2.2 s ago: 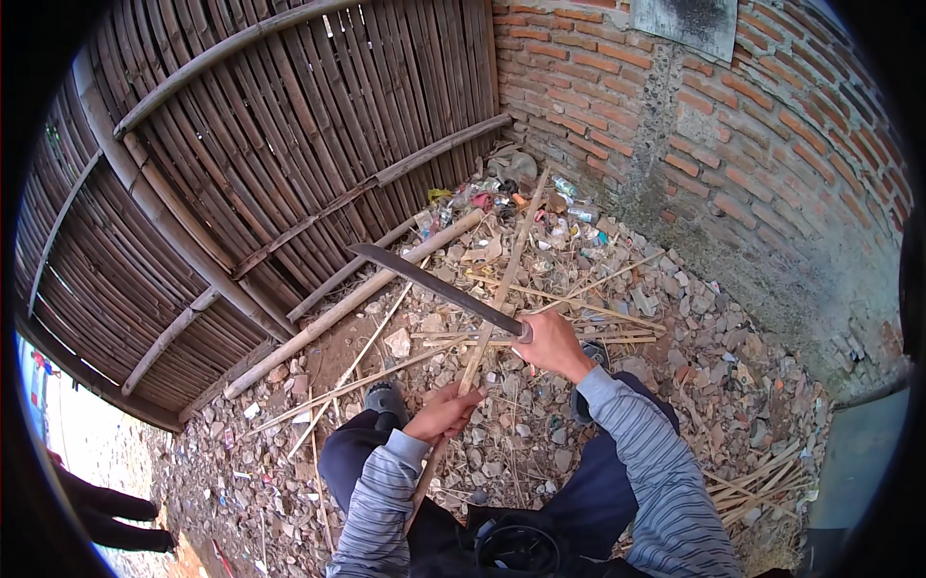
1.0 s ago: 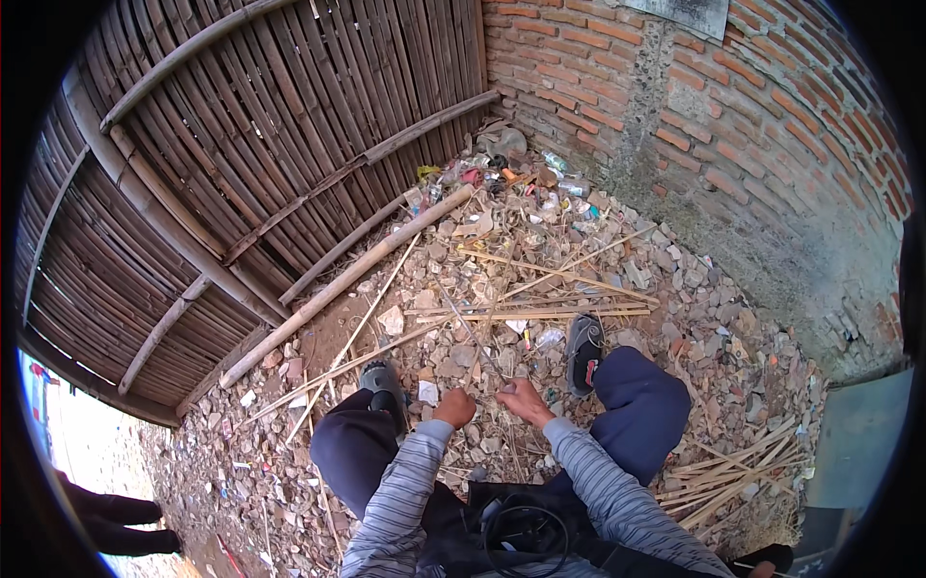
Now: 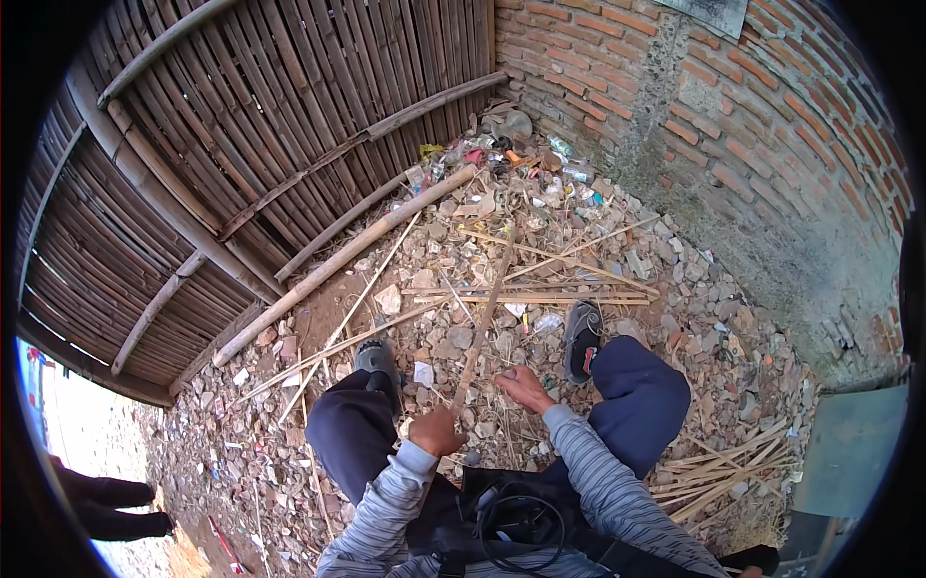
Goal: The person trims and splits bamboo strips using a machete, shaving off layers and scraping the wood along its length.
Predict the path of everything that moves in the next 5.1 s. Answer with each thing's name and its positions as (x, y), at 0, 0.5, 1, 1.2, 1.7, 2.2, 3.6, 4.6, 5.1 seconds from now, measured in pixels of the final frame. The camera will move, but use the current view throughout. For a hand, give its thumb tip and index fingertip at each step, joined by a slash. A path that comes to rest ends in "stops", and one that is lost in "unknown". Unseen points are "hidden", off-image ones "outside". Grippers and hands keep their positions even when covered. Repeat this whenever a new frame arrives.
machete: (475, 325) (427, 360) (428, 365) (426, 359) (429, 357) (427, 356) (419, 361) (472, 336) (508, 312)
long flat bamboo strip: (482, 327) (458, 352) (462, 349) (454, 348) (456, 349) (459, 349) (463, 349) (470, 349) (448, 330)
left hand: (459, 439)/(443, 417) (442, 428)/(433, 429) (448, 421)/(446, 433) (445, 415)/(445, 428) (448, 414)/(446, 429) (448, 414)/(450, 425) (453, 413)/(459, 426) (459, 412)/(464, 415) (354, 392)/(415, 378)
right hand: (494, 378)/(504, 387) (475, 396)/(487, 405) (467, 417)/(474, 410) (464, 415)/(474, 413) (469, 410)/(478, 408) (469, 409)/(477, 407) (470, 407)/(476, 402) (478, 391)/(487, 394) (501, 363)/(507, 379)

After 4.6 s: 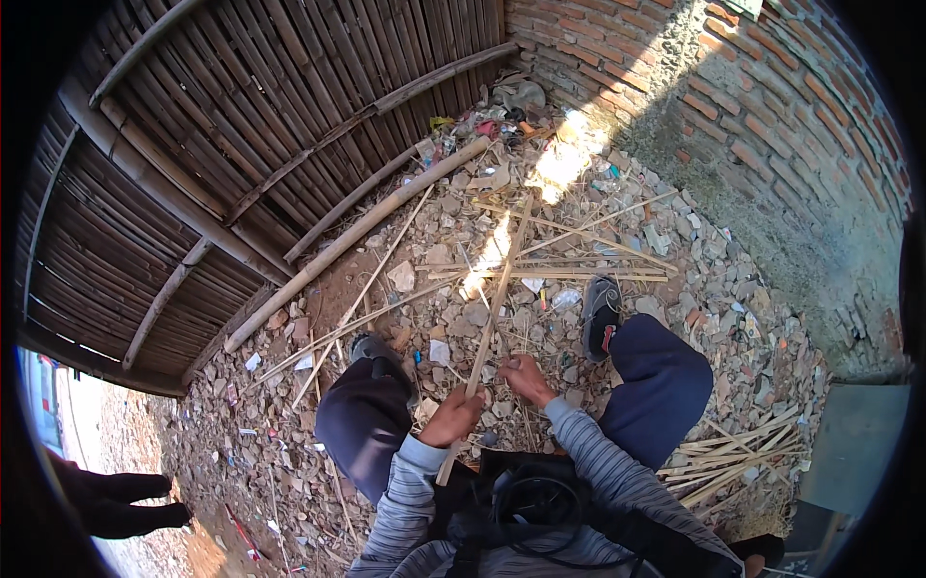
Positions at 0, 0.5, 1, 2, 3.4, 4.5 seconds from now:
machete: (489, 315) (527, 291) (521, 288) (448, 262) (413, 258) (434, 249)
long flat bamboo strip: (489, 329) (469, 314) (418, 306) (413, 276) (424, 276) (429, 273)
left hand: (478, 396)/(483, 398) (370, 384)/(434, 366) (367, 314)/(372, 309) (315, 294)/(361, 323) (340, 298)/(367, 335) (359, 302)/(380, 337)
right hand: (496, 372)/(506, 375) (520, 344)/(526, 360) (522, 358)/(531, 368) (475, 303)/(470, 341) (461, 320)/(470, 354) (467, 311)/(475, 339)

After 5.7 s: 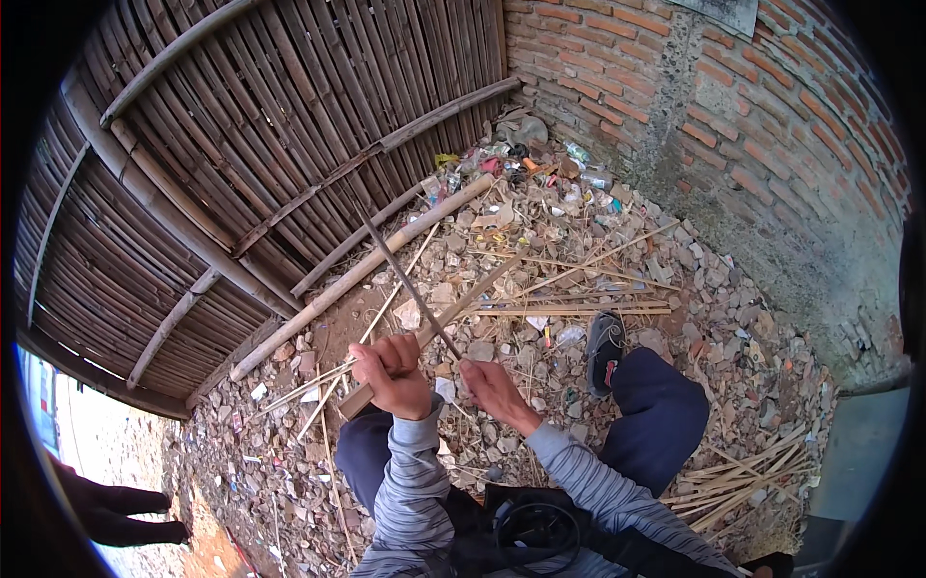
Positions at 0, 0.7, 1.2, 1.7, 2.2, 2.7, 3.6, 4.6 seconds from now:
machete: (417, 296) (425, 292) (417, 305) (417, 308) (467, 300) (481, 294) (516, 318) (455, 328)
long flat bamboo strip: (438, 325) (446, 328) (449, 329) (441, 328) (440, 332) (446, 329) (390, 352) (369, 416)
left hand: (353, 347)/(386, 376) (429, 372)/(414, 388) (434, 378)/(420, 389) (419, 365)/(420, 385) (411, 366)/(406, 387) (413, 369)/(408, 386) (251, 398)/(309, 415) (187, 508)/(270, 436)
right hand: (468, 359)/(476, 386) (470, 365)/(477, 379) (472, 380)/(484, 378) (465, 385)/(478, 382) (474, 378)/(482, 375) (493, 367)/(498, 366) (514, 374)/(524, 374) (496, 390)/(486, 427)

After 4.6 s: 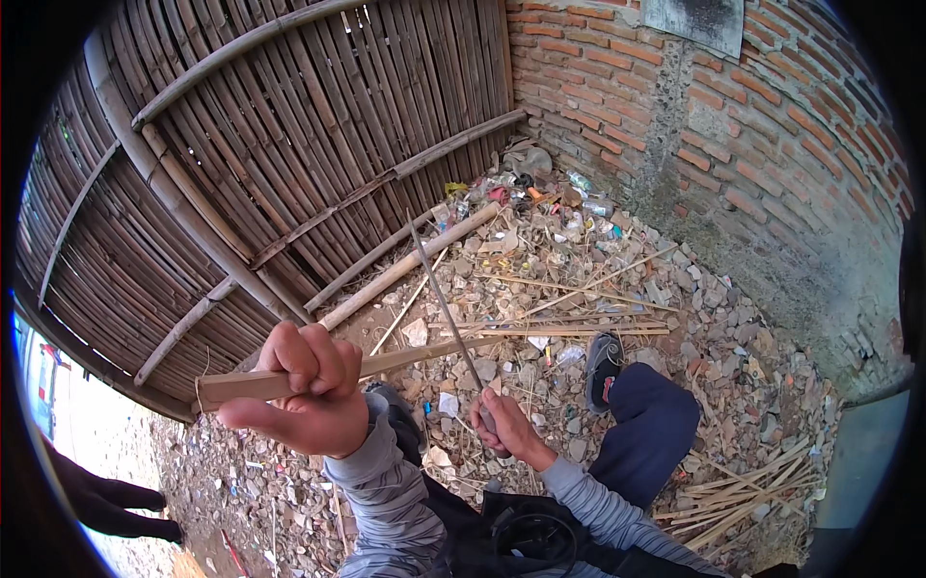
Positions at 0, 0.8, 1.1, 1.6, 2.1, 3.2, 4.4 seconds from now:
machete: (456, 332) (441, 341) (458, 351) (416, 347) (438, 307) (418, 363) (479, 346)
long flat bamboo strip: (379, 364) (378, 362) (372, 363) (374, 387) (374, 392) (381, 387) (374, 380)
left hand: (215, 424)/(295, 383) (222, 464)/(300, 426) (215, 441)/(289, 420) (236, 481)/(301, 447) (236, 486)/(291, 441) (238, 477)/(305, 444) (239, 459)/(297, 423)
right hand: (491, 388)/(482, 424) (470, 393)/(467, 426) (460, 406)/(476, 423) (445, 446)/(466, 441) (461, 447)/(489, 443) (469, 454)/(486, 450) (485, 415)/(497, 415)

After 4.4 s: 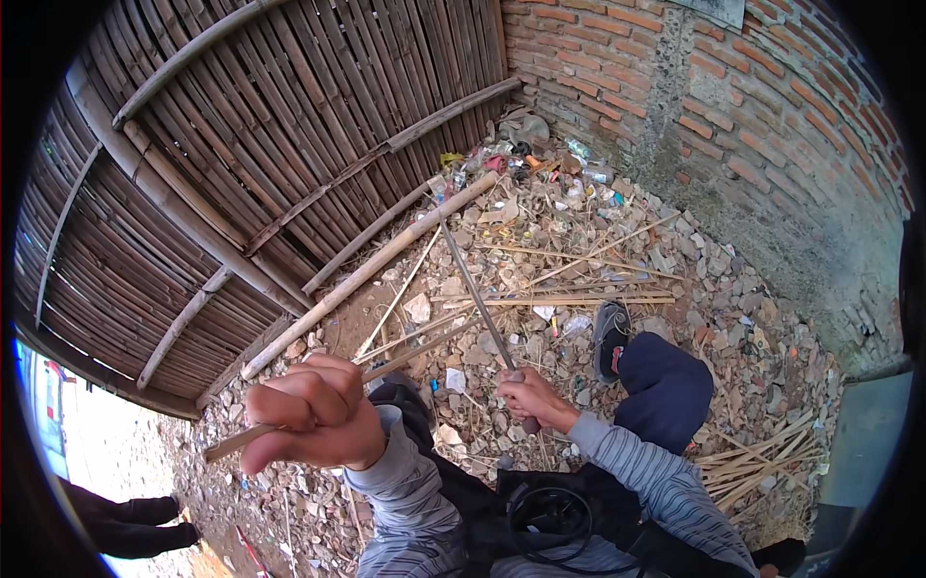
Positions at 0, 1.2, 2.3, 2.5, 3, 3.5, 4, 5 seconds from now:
machete: (488, 321) (460, 241) (579, 236) (593, 173) (519, 181) (463, 264) (460, 244) (464, 278)
long flat bamboo strip: (385, 370) (368, 356) (513, 388) (543, 308) (585, 186) (554, 156) (534, 154) (562, 157)
left hand: (242, 474)/(303, 425) (216, 433)/(275, 397) outside (509, 429)/(484, 347) (529, 311)/(518, 334) (530, 327)/(501, 343) (511, 321)/(484, 339) (523, 329)/(493, 355)
right hand: (497, 392)/(510, 392) (491, 423)/(515, 415) (530, 280)/(527, 302) (558, 243)/(568, 261) (563, 252)/(577, 263) (538, 303)/(559, 284) (531, 286)/(551, 277) (539, 311)/(564, 291)

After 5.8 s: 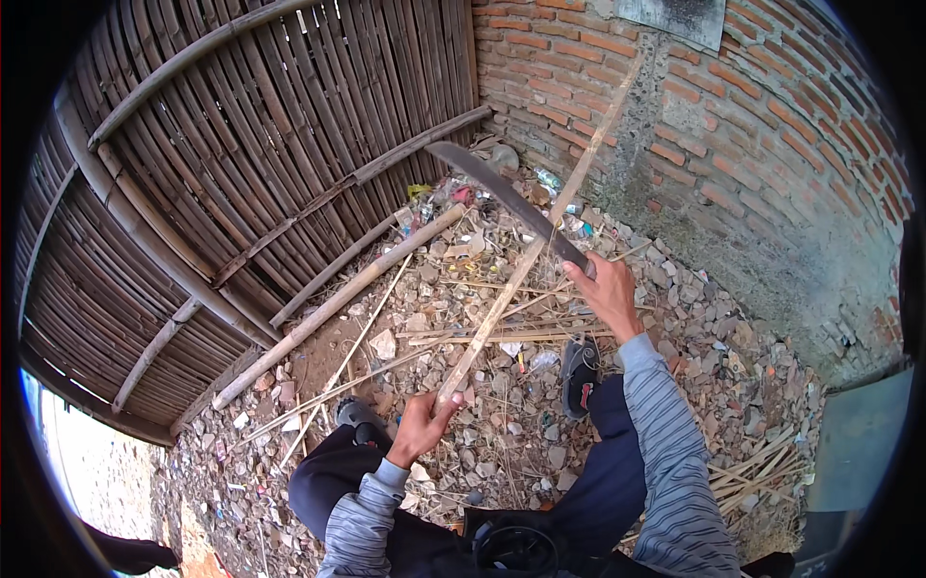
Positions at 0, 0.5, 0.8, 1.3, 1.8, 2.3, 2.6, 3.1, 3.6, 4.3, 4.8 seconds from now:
machete: (521, 207) (669, 149) (683, 199) (543, 190) (551, 167) (401, 267) (382, 335) (386, 338) (398, 317) (408, 306) (384, 350)
long flat bamboo strip: (543, 238) (550, 303) (491, 294) (546, 216) (566, 193) (516, 200) (497, 212) (498, 215) (494, 220) (515, 200) (504, 201)
left hand: (459, 398)/(441, 420) (401, 431)/(394, 439) (389, 424)/(380, 438) (452, 395)/(444, 416) (473, 385)/(449, 351) (461, 360)/(461, 367) (474, 384)/(444, 388) (478, 385)/(440, 381) (472, 379)/(443, 390) (464, 369)/(455, 400) (454, 370)/(452, 383)
right hand: (565, 265)/(584, 267) (667, 216)/(658, 241) (670, 230)/(658, 260) (540, 264)/(540, 272) (519, 274)/(517, 288) (469, 337)/(487, 331) (463, 370)/(488, 339) (468, 362)/(495, 332) (475, 350)/(500, 325) (485, 337)/(511, 314) (460, 375)/(490, 348)

